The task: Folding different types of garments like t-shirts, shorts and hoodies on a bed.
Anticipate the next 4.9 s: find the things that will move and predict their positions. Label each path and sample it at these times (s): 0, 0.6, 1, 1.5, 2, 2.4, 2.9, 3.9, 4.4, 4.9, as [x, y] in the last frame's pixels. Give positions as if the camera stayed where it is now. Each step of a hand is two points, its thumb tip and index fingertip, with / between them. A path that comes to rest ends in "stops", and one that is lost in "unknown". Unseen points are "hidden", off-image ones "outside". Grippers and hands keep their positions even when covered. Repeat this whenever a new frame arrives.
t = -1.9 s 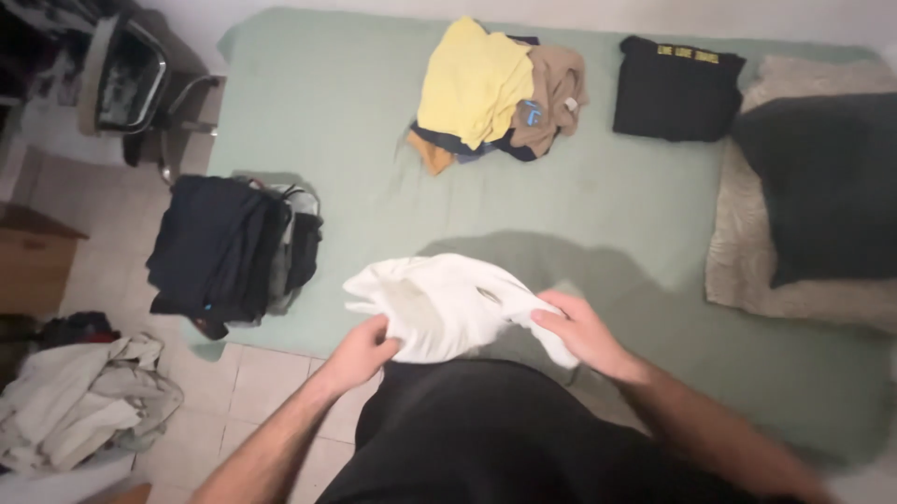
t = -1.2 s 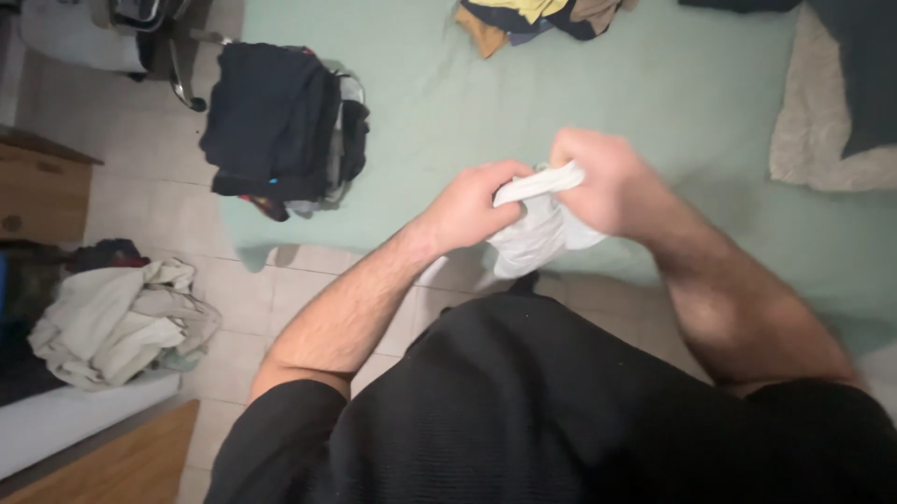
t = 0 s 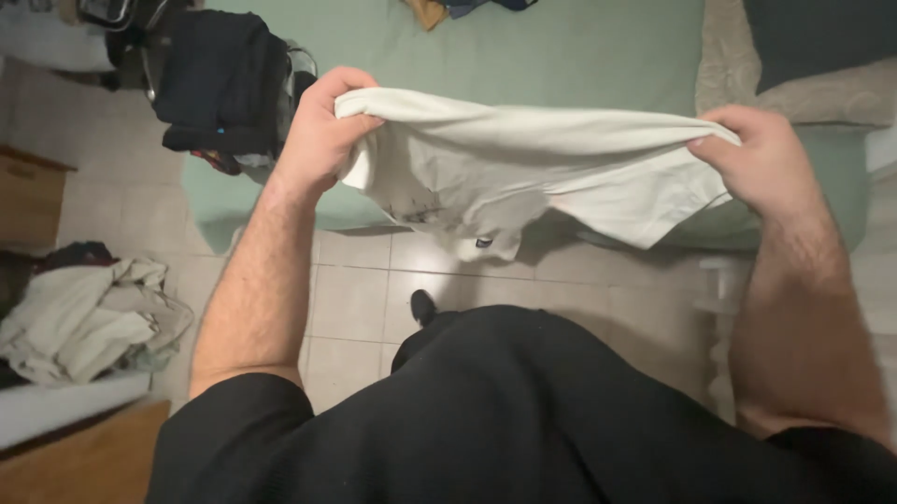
white t-shirt with black print: [526, 168] [572, 261] [546, 209] [569, 144] [541, 136] [500, 228] [529, 238] [583, 117] stops
left hand: [381, 117]/[377, 96] [579, 187]/[593, 176] [484, 184]/[486, 175] [464, 210]/[476, 180] [425, 132]/[433, 131] [536, 175]/[552, 159] [550, 216]/[574, 179] [411, 20]/outside unknown
right hand: [690, 143]/[687, 134] [577, 230]/[565, 196] [606, 145]/[583, 144] unknown

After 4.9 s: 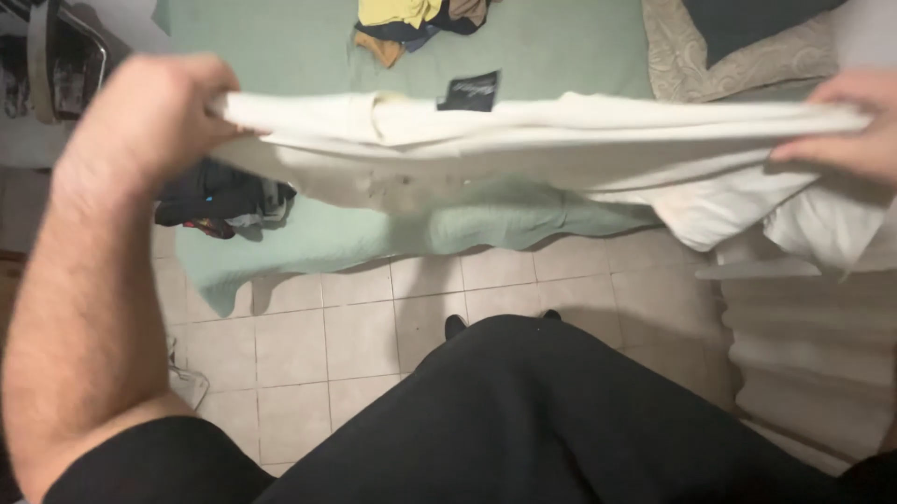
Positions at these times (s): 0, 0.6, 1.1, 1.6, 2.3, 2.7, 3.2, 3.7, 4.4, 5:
white t-shirt with black print: [526, 151] [457, 246] [412, 205] [537, 153] [493, 133] [484, 140] [487, 161] [490, 144] [491, 159] [491, 156]
left hand: [246, 117]/[227, 96] [194, 221]/[201, 216] unknown
right hand: [783, 163]/[791, 141] [687, 262]/[674, 249] [637, 271]/[632, 269] [659, 237]/[673, 252] [608, 234]/[611, 240] [627, 232]/[636, 240] [627, 248]/[637, 258] [643, 263]/[657, 280] [630, 276]/[651, 281] [668, 225]/[660, 235]

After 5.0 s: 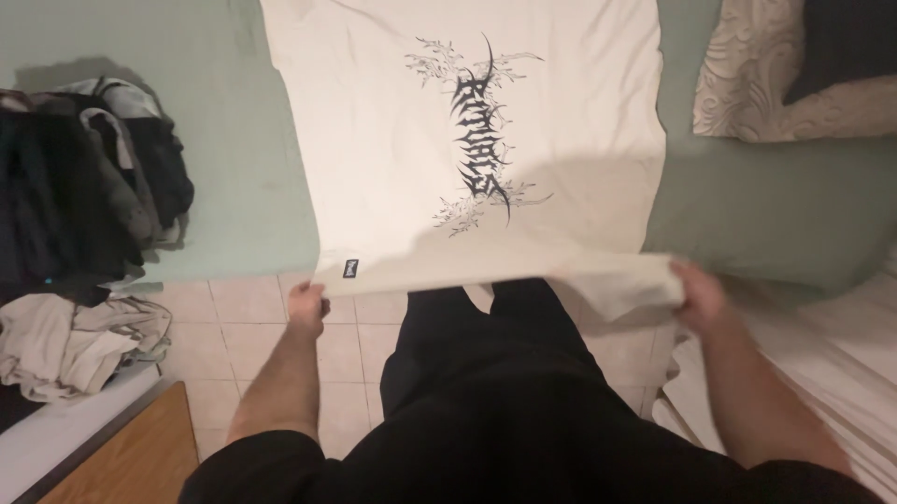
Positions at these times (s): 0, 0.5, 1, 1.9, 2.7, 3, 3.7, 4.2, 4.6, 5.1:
white t-shirt with black print: [476, 140] [469, 109] [481, 111] [479, 105] [458, 98] [458, 94] [474, 93] [474, 101] [473, 124] [461, 131]
left hand: [321, 281]/[320, 280] [286, 180]/[275, 180] [315, 210]/[306, 213] [303, 148]/[299, 146] [547, 70]/[554, 40] [439, 145]/[449, 122] [288, 130]/[278, 129] [322, 199]/[316, 207] [299, 208]/[298, 216] [256, 149]/[250, 149]
right hand: [677, 265]/[665, 268] [689, 104]/[690, 102] [665, 190]/[673, 185] outside [667, 53]/[669, 48] [648, 130]/[632, 113] [608, 79]/[609, 69] [625, 152]/[606, 161] [613, 194]/[607, 194] [651, 140]/[682, 136]

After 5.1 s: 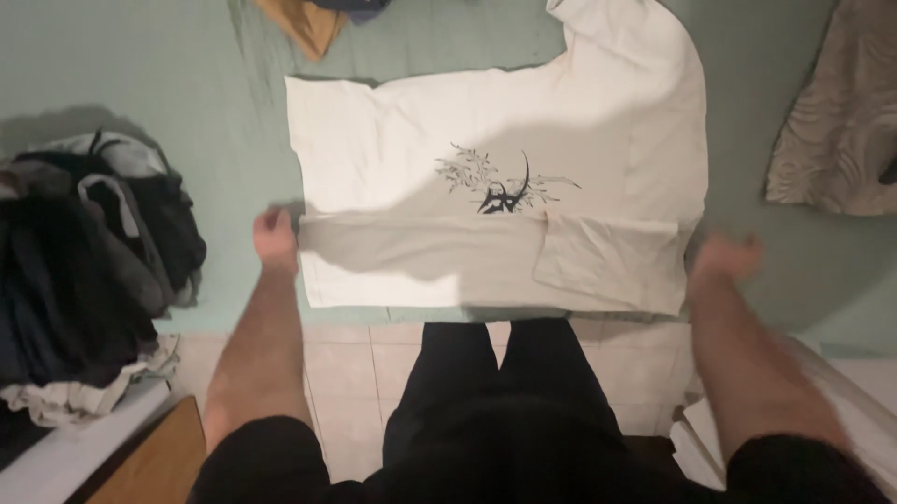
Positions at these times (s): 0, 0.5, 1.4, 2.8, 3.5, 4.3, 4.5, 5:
white t-shirt with black print: [502, 189] [519, 196] [506, 226] [500, 237] [505, 240] [514, 226] [528, 231] [629, 236]
left hand: [286, 210]/[280, 207] [331, 74]/[329, 65] [291, 199]/[292, 195] [582, 227]/[580, 234] [595, 223]/[591, 190] [362, 239]/[340, 228] [401, 252]/[388, 233] [540, 255]/[522, 238]
right hand: [713, 232]/[749, 230] [628, 10]/outside [706, 271]/[709, 252] [677, 221]/[683, 218] [696, 217]/[698, 211] [566, 283]/[569, 266] [497, 286]/[498, 258] [728, 281]/[738, 263]

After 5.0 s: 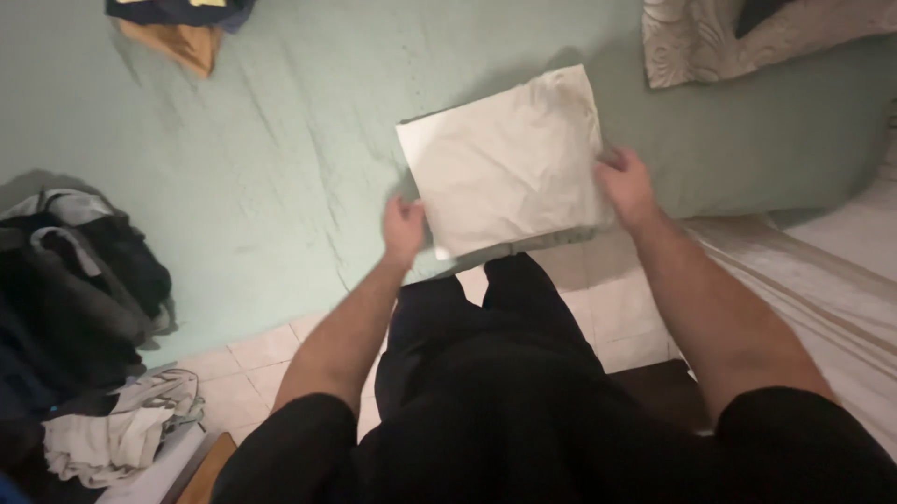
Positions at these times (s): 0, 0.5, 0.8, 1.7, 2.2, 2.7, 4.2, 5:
white t-shirt with black print: [505, 161] [509, 156] [531, 166] outside outside stops
yellow t-shirt with blue lettering: outside outside outside outside outside outside [388, 264] [290, 160]
left hand: [425, 206]/[408, 197] [466, 194]/[449, 173] [551, 234]/[549, 185] [233, 353]/[232, 338] [236, 346]/[239, 335] [130, 114]/[125, 108] [220, 413]/[190, 411] outside
right hand: [591, 170]/[601, 150] [533, 169]/[530, 167] [523, 137]/[473, 147] outside [164, 253]/[175, 267] [404, 219]/[397, 222] [240, 428]/[242, 410] [486, 322]/[476, 317]

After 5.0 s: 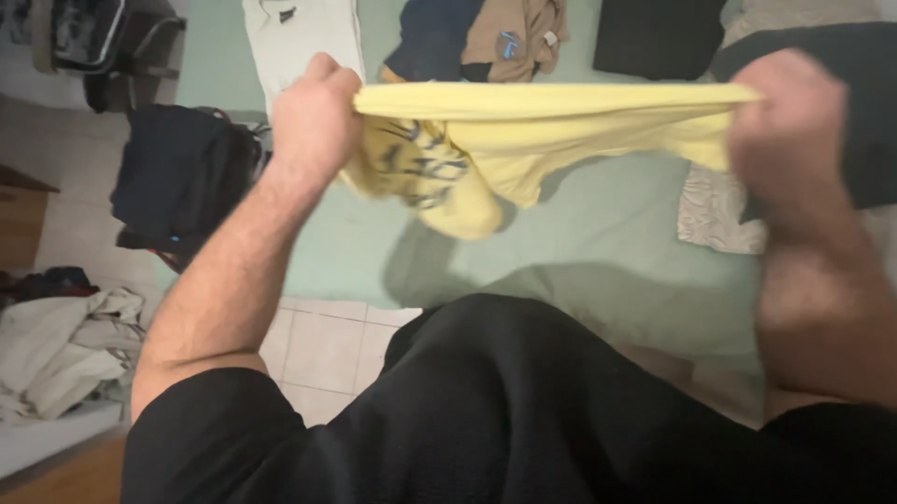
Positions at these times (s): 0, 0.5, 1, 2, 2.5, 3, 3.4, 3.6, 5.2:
yellow t-shirt with blue lettering: [526, 137] [525, 112] [413, 163] [491, 175] [547, 158] [606, 166] [576, 179] [549, 178] [303, 161]
left hand: [349, 105]/[354, 96] outside [428, 79]/[461, 51] [361, 196]/[380, 192] [290, 67]/[297, 59] [432, 189]/[445, 165] [414, 110]/[423, 109] [373, 52]/[381, 47] [89, 0]/outside
right hand: [747, 104]/[736, 109] [758, 108]/[783, 88] [448, 123]/[455, 49] [570, 133]/[554, 117] unknown

